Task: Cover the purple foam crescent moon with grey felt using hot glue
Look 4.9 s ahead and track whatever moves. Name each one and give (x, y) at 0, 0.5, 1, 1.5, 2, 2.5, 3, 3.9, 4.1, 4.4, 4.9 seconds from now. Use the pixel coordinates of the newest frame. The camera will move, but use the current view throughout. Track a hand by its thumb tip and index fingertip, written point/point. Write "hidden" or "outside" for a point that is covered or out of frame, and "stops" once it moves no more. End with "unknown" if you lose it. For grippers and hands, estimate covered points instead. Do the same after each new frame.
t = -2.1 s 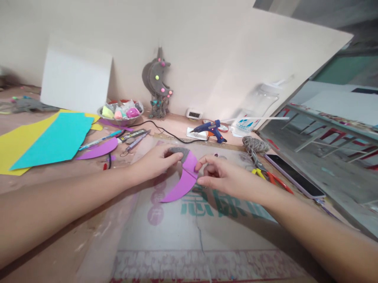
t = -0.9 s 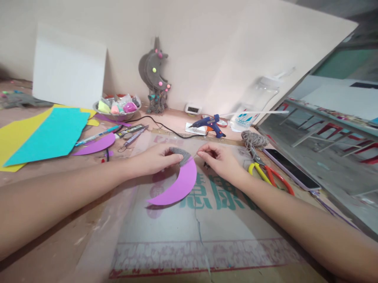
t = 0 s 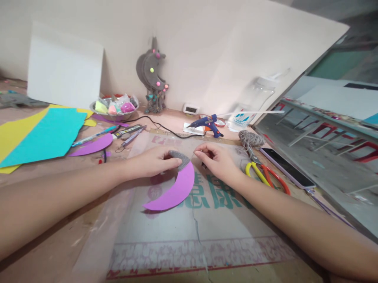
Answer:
grey yarn strand: (193, 156) (193, 157) (196, 158) (192, 159) (191, 160) stops
left hand: (181, 162)/(173, 169) (182, 165)/(176, 169) (181, 161)/(173, 167) (181, 161)/(175, 166) (181, 163)/(174, 168) (183, 167)/(176, 172) (185, 163)/(177, 170) (183, 169)/(178, 174) (184, 169)/(178, 174) (180, 169)/(179, 173) (185, 165)/(176, 171)
right hand: (196, 152)/(195, 154) (197, 152)/(196, 154) (203, 152)/(194, 140) (192, 160)/(189, 155) (193, 159)/(190, 159) (190, 161)/(189, 165) stops

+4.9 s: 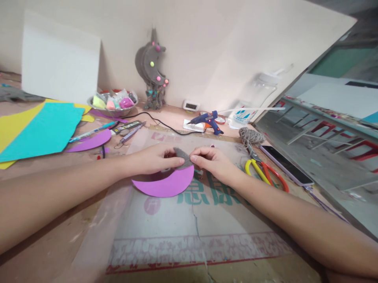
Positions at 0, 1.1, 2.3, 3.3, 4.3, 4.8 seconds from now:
grey yarn strand: (191, 160) (220, 163) (220, 163) (220, 163) (192, 154) (192, 155)
right hand: (190, 157)/(191, 163) outside/(267, 266) unknown

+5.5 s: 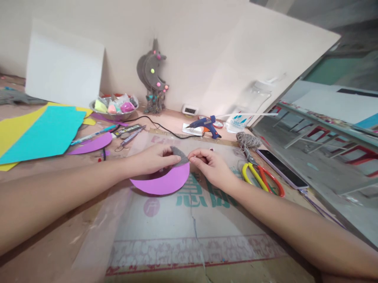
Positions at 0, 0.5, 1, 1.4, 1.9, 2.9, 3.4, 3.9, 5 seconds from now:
grey yarn strand: (190, 160) (190, 159) (190, 160) (191, 157) (197, 157) (194, 157) (194, 157) (193, 156) (192, 154)
right hand: (190, 158)/(188, 160) (188, 162)/(186, 161) (189, 161)/(186, 162) (192, 156)/(186, 157) (208, 141)/(205, 149) (198, 151)/(197, 146) (198, 154)/(196, 146) (197, 155)/(195, 148) (193, 154)/(191, 148)

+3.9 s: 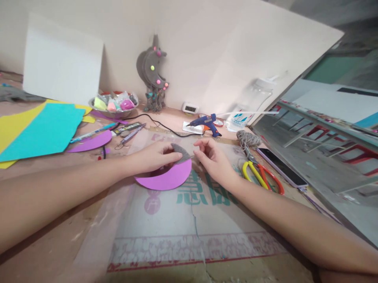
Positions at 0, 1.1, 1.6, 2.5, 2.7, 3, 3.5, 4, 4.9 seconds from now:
purple foam crescent partly wrapped in grey: (177, 173) (177, 173) (177, 172) (177, 174) (178, 173) (180, 167) (179, 162) (189, 146) (190, 143)
grey yarn strand: (194, 155) (193, 152) (192, 152) (191, 155) (192, 153) (199, 145) (194, 148) (195, 152) (197, 159)
left hand: (183, 156)/(174, 163) (183, 155)/(175, 162) (183, 155)/(175, 162) (183, 156)/(172, 165) (183, 155)/(175, 163) (183, 150)/(176, 159) (182, 145)/(172, 153) (182, 143)/(179, 157) (176, 143)/(172, 152)
right hand: (197, 153)/(195, 146) (194, 153)/(192, 147) (193, 155)/(191, 150) (191, 155)/(190, 159) (193, 152)/(189, 155) (196, 150)/(197, 139) (189, 158)/(192, 163) (199, 152)/(201, 152) (201, 142)/(200, 137)

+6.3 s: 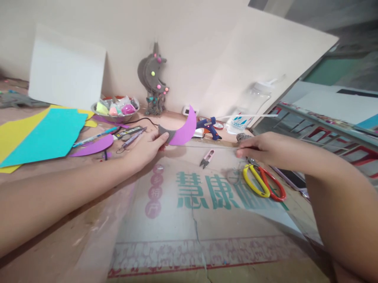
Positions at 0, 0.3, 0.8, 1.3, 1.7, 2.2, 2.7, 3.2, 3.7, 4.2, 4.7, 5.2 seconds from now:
purple foam crescent partly wrapped in grey: (184, 133) (186, 136) (191, 146) (190, 152) (191, 152) (186, 146) stops
blue hot glue gun: (207, 124) (207, 124) (207, 124) (207, 123) (207, 123) (229, 118) (199, 156) (191, 160) (190, 161) (190, 162) (193, 160) (193, 161)
grey yarn strand: (190, 164) (192, 171) (191, 201) stops
left hand: (169, 135)/(166, 145) (171, 136)/(166, 146) (175, 142)/(168, 154) (178, 145)/(168, 155) (178, 145)/(168, 155) (173, 141)/(165, 153) (173, 141)/(165, 153) (174, 143)/(166, 153) stops

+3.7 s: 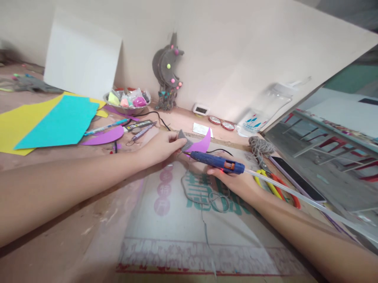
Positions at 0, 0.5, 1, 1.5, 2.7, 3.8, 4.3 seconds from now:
blue hot glue gun: (216, 162) (215, 164) (217, 162) (217, 162) (220, 161) (222, 158) (224, 156)
right hand: (206, 168)/(211, 168) (206, 170)/(213, 170) (208, 167)/(211, 166) (208, 168)/(211, 166) (209, 165)/(211, 161) (213, 162)/(215, 163) (213, 160)/(213, 160)

